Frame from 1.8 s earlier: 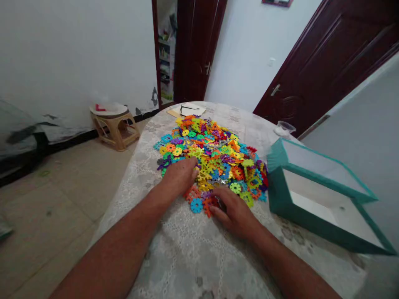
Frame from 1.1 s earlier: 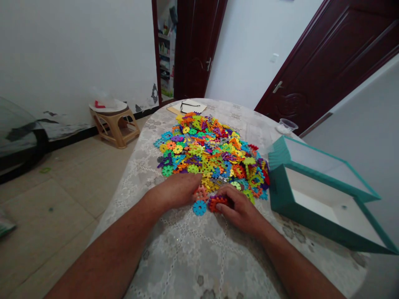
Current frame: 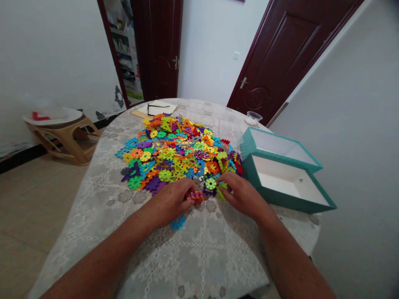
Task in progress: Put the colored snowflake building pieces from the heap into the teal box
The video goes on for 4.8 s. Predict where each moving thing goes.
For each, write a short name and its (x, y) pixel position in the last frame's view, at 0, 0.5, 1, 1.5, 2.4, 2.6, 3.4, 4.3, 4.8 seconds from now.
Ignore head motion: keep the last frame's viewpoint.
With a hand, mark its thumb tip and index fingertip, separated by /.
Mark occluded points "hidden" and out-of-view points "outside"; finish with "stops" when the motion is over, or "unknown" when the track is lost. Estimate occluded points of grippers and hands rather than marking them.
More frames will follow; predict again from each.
bunch of red-orange building pieces: (196, 196) (199, 198) (203, 195) (200, 194) (258, 144) (268, 134) hidden hidden hidden
bunch of yellow building pieces: hidden hidden hidden hidden (181, 189) (181, 189) (181, 189) (170, 194) (176, 191)
left hand: (194, 200)/(192, 199) (197, 202)/(198, 201) (198, 198)/(206, 181) (194, 197)/(203, 180) (170, 169)/(174, 161) (177, 184)/(180, 174) (165, 181)/(173, 169) (165, 178)/(169, 177) (164, 180)/(169, 178)
right hand: (221, 190)/(215, 184) (227, 190)/(228, 192) (214, 202)/(204, 192) (209, 200)/(199, 184) (257, 149)/(255, 138) (265, 138)/(267, 131) (197, 189)/(192, 180) (180, 201)/(174, 202) (179, 201)/(174, 199)

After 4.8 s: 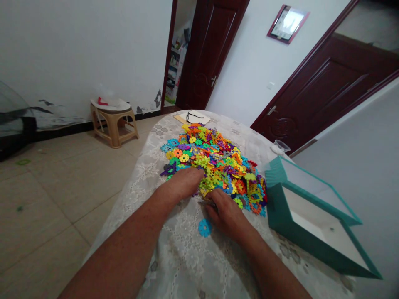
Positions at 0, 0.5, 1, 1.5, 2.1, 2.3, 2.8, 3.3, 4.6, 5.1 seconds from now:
bunch of yellow building pieces: (206, 196) (210, 200) (210, 205) (213, 194) (230, 190) (229, 187) (232, 188) (231, 189) (264, 146) (259, 157)
left hand: (198, 183)/(201, 182) (201, 184)/(203, 187) (202, 178)/(202, 181) (202, 180)/(202, 182) (212, 179)/(212, 183) (219, 182)/(221, 186) (227, 194)/(231, 189) (223, 174)/(218, 180) (223, 166)/(218, 173) (213, 166)/(212, 168)
right hand: (209, 206)/(205, 203) (218, 197)/(214, 194) (209, 212)/(206, 199) (222, 198)/(216, 186) (234, 188)/(233, 185) (231, 188)/(231, 184) (232, 186)/(233, 184) (236, 183)/(235, 182) (265, 136)/(265, 136) unknown

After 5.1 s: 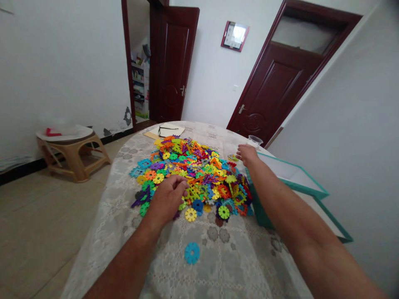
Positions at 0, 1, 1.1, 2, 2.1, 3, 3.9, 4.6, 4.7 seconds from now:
left hand: (187, 183)/(189, 185) (192, 205)/(196, 194) (194, 204)/(196, 196) (188, 190)/(185, 194) (188, 189)/(186, 194) (191, 193)/(188, 196) (191, 218)/(198, 210) (195, 203)/(200, 191) (197, 204)/(200, 190)

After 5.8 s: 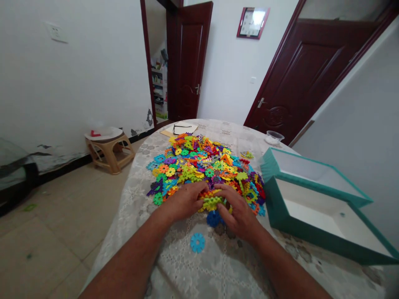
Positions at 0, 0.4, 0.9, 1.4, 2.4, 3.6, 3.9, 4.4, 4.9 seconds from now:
bunch of lime-green building pieces: (211, 201) (212, 201) (234, 177) (240, 169) (248, 155) stops
light blue snowflake piece: (198, 243) (198, 243) (198, 243) (198, 243) (200, 232) (200, 215) (200, 215) hidden hidden
gray square building piece: (222, 200) (222, 200) (222, 200) (222, 200) (222, 200) (226, 204) (232, 194) (234, 196) (242, 199)
left hand: (202, 200)/(207, 198) (206, 212)/(210, 201) (192, 174)/(191, 176) (175, 164)/(176, 164) (198, 228)/(204, 221) (205, 188)/(209, 187) (207, 186)/(211, 187) (221, 198)/(220, 200) (224, 204)/(225, 202)
right hand: (220, 205)/(214, 197) (217, 207)/(212, 194) (236, 179)/(233, 177) unknown

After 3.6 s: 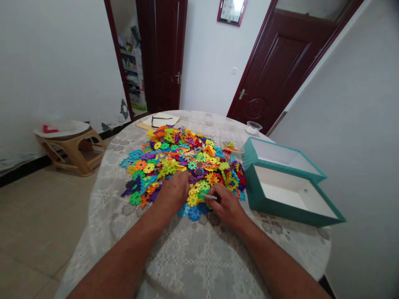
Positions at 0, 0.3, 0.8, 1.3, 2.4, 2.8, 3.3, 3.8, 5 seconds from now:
gray square building piece: (209, 196) (215, 185) (217, 187) (223, 190) (205, 191) hidden hidden hidden hidden
purple triangular building piece: hidden hidden hidden (209, 193) (205, 195) (224, 142) stops
left hand: (188, 182)/(192, 181) (189, 180)/(194, 181) (203, 191)/(203, 193) (207, 196)/(208, 194) (197, 194)/(197, 195) (182, 216)/(189, 203) (184, 213)/(190, 201) (190, 205)/(193, 187) (194, 198)/(202, 189)
right hand: (207, 197)/(212, 201) (213, 189)/(214, 192) (215, 190)/(217, 178) (222, 191)/(221, 187) (210, 191)/(205, 193) (243, 140)/(240, 135) (211, 210)/(202, 186) (204, 208)/(198, 191) (202, 203)/(199, 185)

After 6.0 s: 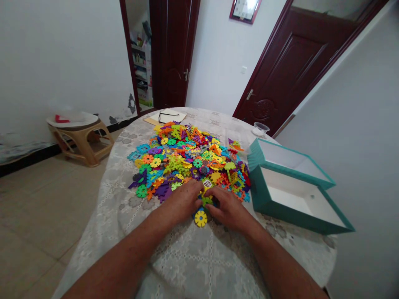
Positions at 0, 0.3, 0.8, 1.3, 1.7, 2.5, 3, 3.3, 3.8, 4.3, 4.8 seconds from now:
bunch of yellow, green and blue snowflake pieces: (208, 199) (234, 175) (279, 187) (276, 194) stops
bunch of yellow and blue snowflake pieces: hidden hidden hidden (198, 204) (192, 193) (201, 190) (213, 190) (280, 169) (276, 180) (271, 192) (271, 192)
lime-green gear piece: hidden hidden hidden (230, 166) (230, 166) (230, 166) (230, 166) (230, 166) (230, 166) (230, 171) (207, 206)
left hand: (200, 201)/(203, 196) (198, 203)/(203, 194) (198, 226)/(205, 209) (191, 211)/(196, 203) (185, 200)/(190, 189) (190, 189)/(194, 190) (206, 189)/(204, 193) (200, 183)/(198, 188) (201, 184)/(200, 188) (200, 185)/(199, 189) (208, 189)/(206, 181)
right hand: (209, 206)/(205, 199) (234, 185)/(234, 179) (286, 179)/(286, 175) (214, 202)/(210, 192) (199, 205)/(199, 190) (207, 194)/(204, 193) (216, 192)/(213, 190) (277, 175)/(274, 173) (261, 178)/(258, 175) (236, 181)/(231, 177) (210, 198)/(206, 193)

